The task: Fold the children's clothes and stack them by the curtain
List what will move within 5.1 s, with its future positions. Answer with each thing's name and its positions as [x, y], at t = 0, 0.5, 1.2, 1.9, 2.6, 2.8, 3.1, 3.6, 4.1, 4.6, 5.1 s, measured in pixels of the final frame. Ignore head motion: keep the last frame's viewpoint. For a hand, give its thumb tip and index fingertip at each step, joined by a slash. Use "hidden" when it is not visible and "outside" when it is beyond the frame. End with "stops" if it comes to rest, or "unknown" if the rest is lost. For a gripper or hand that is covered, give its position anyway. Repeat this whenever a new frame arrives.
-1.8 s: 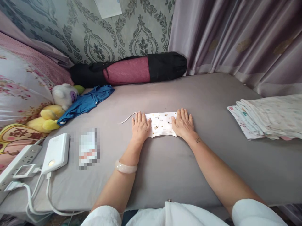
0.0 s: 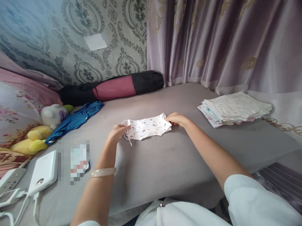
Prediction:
small white patterned baby garment with ties: [148, 127] [149, 127] [201, 106] [241, 99] [233, 103] [225, 105] [224, 107] [221, 108] [221, 108] [221, 108] hidden
right hand: [164, 120]/[166, 122] [168, 120]/[169, 121] [230, 99]/[229, 99] unknown

